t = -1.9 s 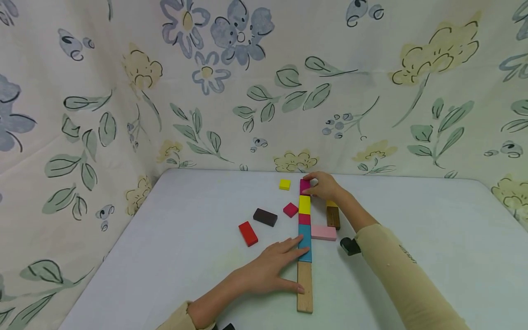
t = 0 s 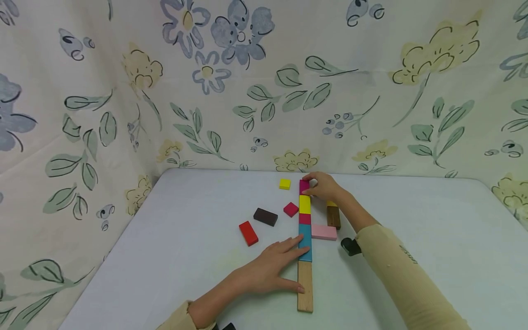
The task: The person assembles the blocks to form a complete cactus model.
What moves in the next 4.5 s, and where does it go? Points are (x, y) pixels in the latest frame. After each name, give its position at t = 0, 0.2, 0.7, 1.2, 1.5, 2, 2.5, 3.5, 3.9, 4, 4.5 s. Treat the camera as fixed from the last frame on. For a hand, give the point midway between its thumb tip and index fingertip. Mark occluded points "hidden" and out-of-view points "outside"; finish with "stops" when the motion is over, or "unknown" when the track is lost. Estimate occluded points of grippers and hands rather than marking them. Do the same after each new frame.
right hand: (303, 186) (304, 185) (315, 180) (323, 192) (326, 200) (330, 210) (329, 216) (328, 216) unknown

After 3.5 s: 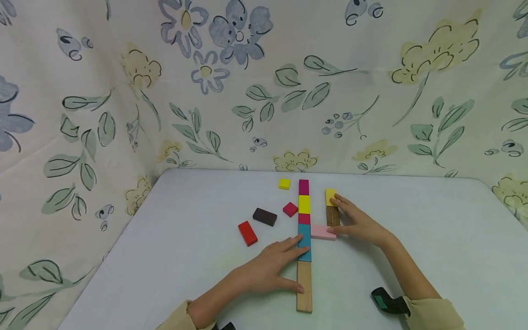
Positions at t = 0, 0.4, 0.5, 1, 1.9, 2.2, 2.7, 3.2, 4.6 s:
small crimson square block: (290, 209) (290, 209) (290, 209) (290, 209) (290, 209) (291, 209) (290, 207) (291, 193) (302, 171)
left hand: (310, 270) (309, 268) (309, 267) (302, 240) (294, 205) (295, 208) (294, 209) (294, 193) (305, 171)

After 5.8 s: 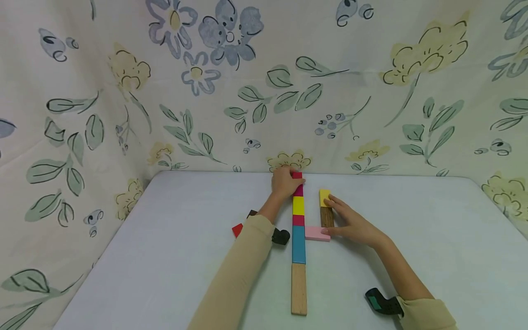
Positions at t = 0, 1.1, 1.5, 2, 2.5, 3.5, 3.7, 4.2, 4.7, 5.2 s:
left hand: (300, 175) (296, 173) (295, 173) (289, 170) (282, 169) (268, 194) (267, 202) (264, 214) (262, 220) (263, 220)

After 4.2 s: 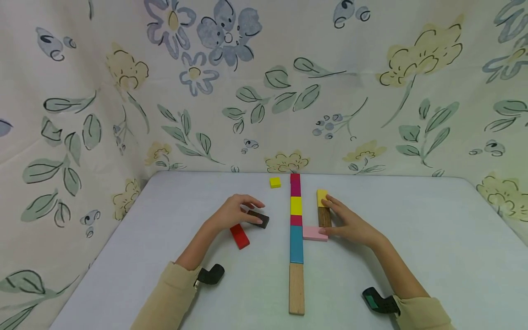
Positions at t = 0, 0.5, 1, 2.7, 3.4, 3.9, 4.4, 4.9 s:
dark brown rectangular block: (257, 219) (257, 218) (257, 218) (279, 210) stops
left hand: (262, 214) (260, 220) (261, 220) (284, 210) (285, 211) (284, 210) (279, 208) (267, 212)

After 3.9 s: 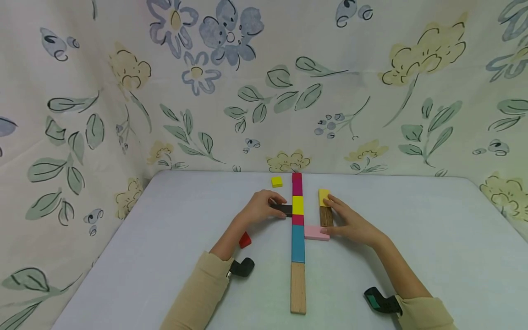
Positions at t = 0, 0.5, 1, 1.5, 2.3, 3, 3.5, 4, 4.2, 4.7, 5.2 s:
red rectangular block: (244, 239) (244, 239) (244, 239) (244, 239) (241, 233) (246, 224) (254, 208) (260, 194) (262, 192) stops
left hand: (286, 210) (280, 208) (269, 212) (251, 219) (246, 235) (249, 225) (256, 208) (261, 194) (263, 191) (268, 191) (268, 192)

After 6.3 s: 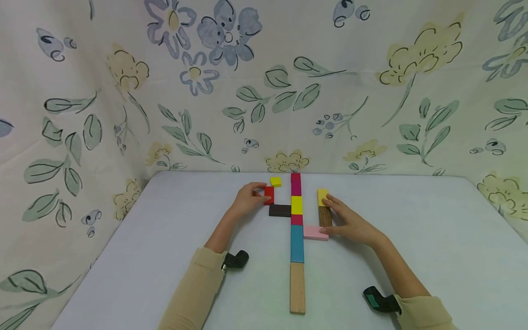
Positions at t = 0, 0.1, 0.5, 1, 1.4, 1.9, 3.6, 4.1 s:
left hand: (267, 191) (268, 192) (269, 192) (269, 193) (270, 193) (269, 192) (272, 179) (274, 179)

